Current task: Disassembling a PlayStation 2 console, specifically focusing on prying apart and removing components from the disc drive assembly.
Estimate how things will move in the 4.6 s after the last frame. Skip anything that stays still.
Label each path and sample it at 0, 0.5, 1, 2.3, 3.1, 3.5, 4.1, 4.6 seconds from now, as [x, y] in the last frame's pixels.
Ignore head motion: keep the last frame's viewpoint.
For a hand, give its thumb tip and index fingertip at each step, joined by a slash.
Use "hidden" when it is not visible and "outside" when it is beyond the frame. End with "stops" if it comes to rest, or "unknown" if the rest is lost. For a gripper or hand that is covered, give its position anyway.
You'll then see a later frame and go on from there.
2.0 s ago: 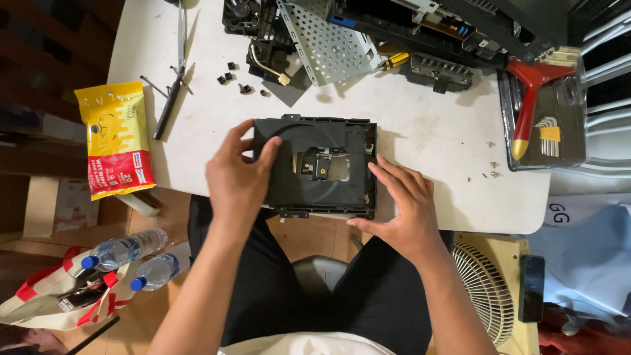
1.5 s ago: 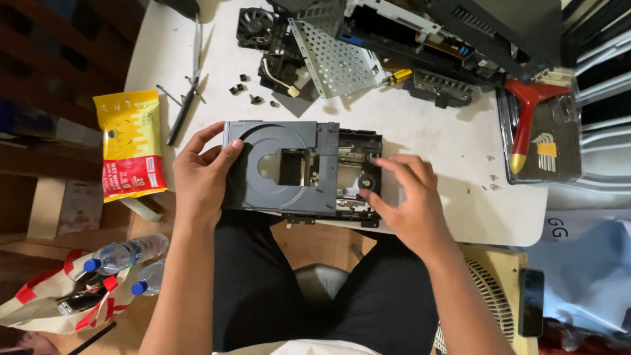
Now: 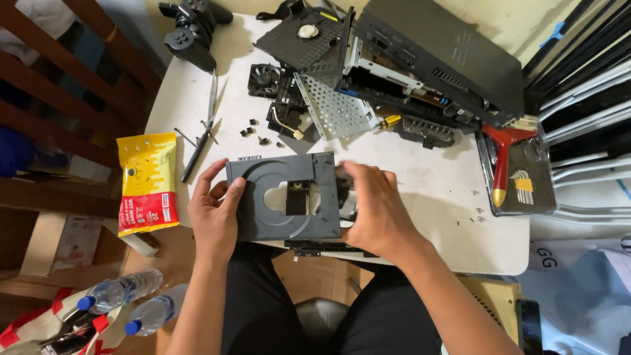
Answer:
black plastic disc tray: [284, 197] [279, 197] [268, 181] [238, 178] [258, 188] [273, 204] [286, 207] [318, 209]
left hand: [238, 179]/[224, 160] [231, 181]/[220, 164] [217, 177]/[205, 160] [198, 177]/[196, 166] [211, 182]/[203, 168] [236, 185]/[219, 165] [256, 188]/[236, 169] [288, 188]/[267, 176]
right hand: [322, 224]/[346, 167] [389, 177]/[397, 184] [372, 193]/[377, 193] [374, 211]/[386, 187] [369, 218]/[382, 189] [368, 219]/[370, 196] [369, 219]/[371, 197] [371, 216]/[377, 194]

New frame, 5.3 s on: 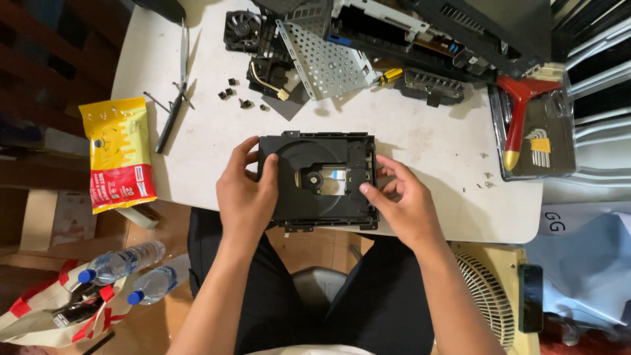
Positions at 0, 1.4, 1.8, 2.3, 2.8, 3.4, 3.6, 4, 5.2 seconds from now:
black plastic disc tray: [313, 178] [291, 178] [315, 179] [321, 181] [327, 181] [333, 175] [332, 179] [328, 178] hidden
black disc drive assembly with laser mechanism: [327, 181] [326, 180] [324, 181] [326, 183] [329, 182] [334, 175] [333, 178] [329, 177] [370, 265]
left hand: [272, 159]/[255, 139] [246, 160]/[229, 140] [276, 159]/[255, 144] [280, 170]/[266, 160] [288, 178]/[272, 152] [307, 177]/[298, 142] [304, 180]/[298, 143] [298, 180]/[297, 158] [333, 311]/[345, 297]
right hand: [359, 188]/[376, 159] [358, 183]/[375, 162] [365, 181]/[373, 164] [353, 186]/[379, 162] [357, 185]/[382, 154] [377, 181]/[386, 152] [376, 186]/[377, 159] [372, 181]/[370, 154] [418, 300]/[422, 295]

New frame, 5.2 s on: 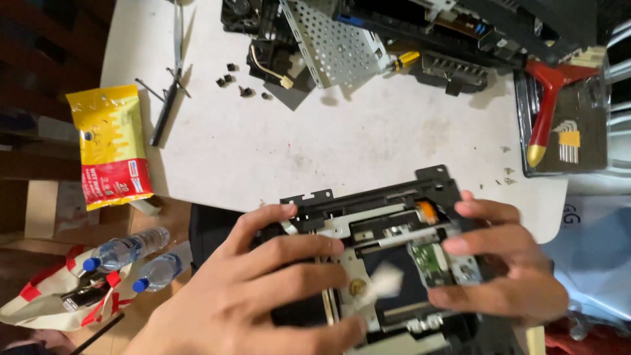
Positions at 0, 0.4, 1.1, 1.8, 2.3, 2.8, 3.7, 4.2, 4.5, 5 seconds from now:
black disc drive assembly with laser mechanism: [385, 274] [408, 291] [413, 296] [428, 294] [424, 286] [410, 251] [377, 168] stops
left hand: [346, 328]/[360, 316] [346, 349]/[362, 330] outside/[361, 340] [372, 351]/[375, 321] [387, 329]/[411, 335] [376, 285]/[398, 302] [328, 208]/[322, 144] [329, 198]/[329, 155] stops
right hand: [433, 309]/[439, 307] [464, 348]/outside outside [527, 342]/[529, 262] unknown

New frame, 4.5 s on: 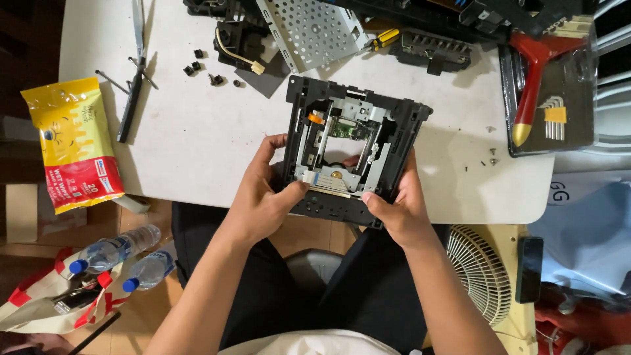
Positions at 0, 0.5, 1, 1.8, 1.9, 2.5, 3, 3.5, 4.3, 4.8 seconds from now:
black plastic disc tray: hidden hidden hidden hidden hidden [308, 138] [303, 144] [307, 143] [315, 139] [311, 150]
black disc drive assembly with laser mechanism: [348, 150] [350, 150] [352, 150] [341, 166] [341, 164] [309, 138] [303, 143] [306, 141] [315, 137] [319, 140]
left hand: [303, 185]/[304, 141] [308, 187]/[305, 142] [316, 188]/[310, 145] [318, 227]/[311, 146] [322, 252]/[323, 158] [300, 213]/[303, 169] [266, 187]/[291, 168] [249, 152]/[300, 154] [292, 187]/[301, 184] [278, 200]/[285, 195]
right hand: [359, 195]/[386, 132] [359, 200]/[384, 135] [364, 194]/[386, 138] [378, 193]/[360, 151] [360, 205]/[353, 151] [299, 225]/[305, 147] [295, 212]/[282, 177] [282, 207]/[274, 187] [310, 199]/[305, 196] [300, 210]/[296, 217]

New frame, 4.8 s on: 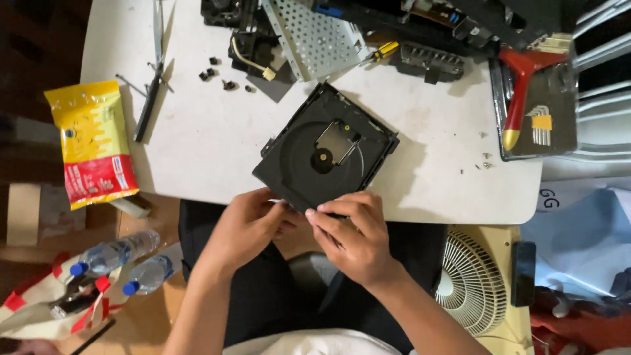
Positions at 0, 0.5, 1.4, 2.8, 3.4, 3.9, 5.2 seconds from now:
black plastic disc tray: [321, 157] [311, 170] [310, 156] [181, 157] [226, 141] stops
black disc drive assembly with laser mechanism: [329, 147] [327, 151] [326, 150] [333, 148] [352, 160] stops
left hand: [289, 203]/[294, 199] [263, 198]/[267, 214] [256, 160]/[263, 173] [125, 174]/[124, 161] [197, 169]/[166, 144] [298, 170]/[307, 161] [295, 170]/[307, 161]
right hand: [311, 211]/[308, 217] [310, 247]/[307, 235] [370, 173]/[385, 137] [363, 195]/[374, 176] [374, 193]/[382, 182] [339, 171]/[339, 153] [335, 174]/[340, 154]

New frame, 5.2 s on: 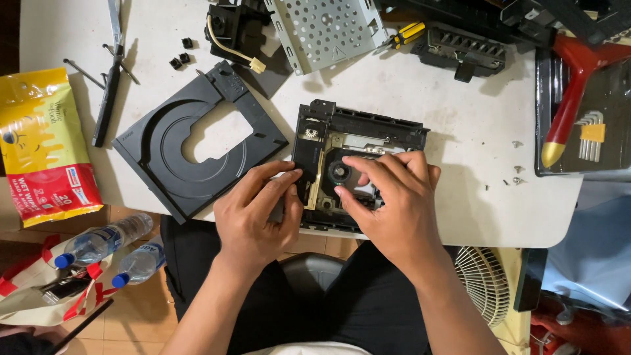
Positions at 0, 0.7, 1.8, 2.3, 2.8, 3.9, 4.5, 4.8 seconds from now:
black disc drive assembly with laser mechanism: [357, 170] [360, 164] [354, 178] [360, 173] [359, 180] [365, 182] [372, 181] [375, 177]
left hand: [287, 184]/[303, 173] [303, 186]/[294, 154] [333, 196]/[328, 176] [329, 186]/[327, 176] [331, 187]/[329, 183] [324, 176]/[330, 159] [317, 196]/[323, 144] [317, 204]/[323, 141]
right hand: [336, 187]/[342, 163] [370, 195]/[426, 168] [387, 194]/[411, 148] [389, 190]/[419, 148] [387, 195]/[415, 156] [392, 202]/[418, 176] [405, 202]/[418, 174] [407, 202]/[423, 174]

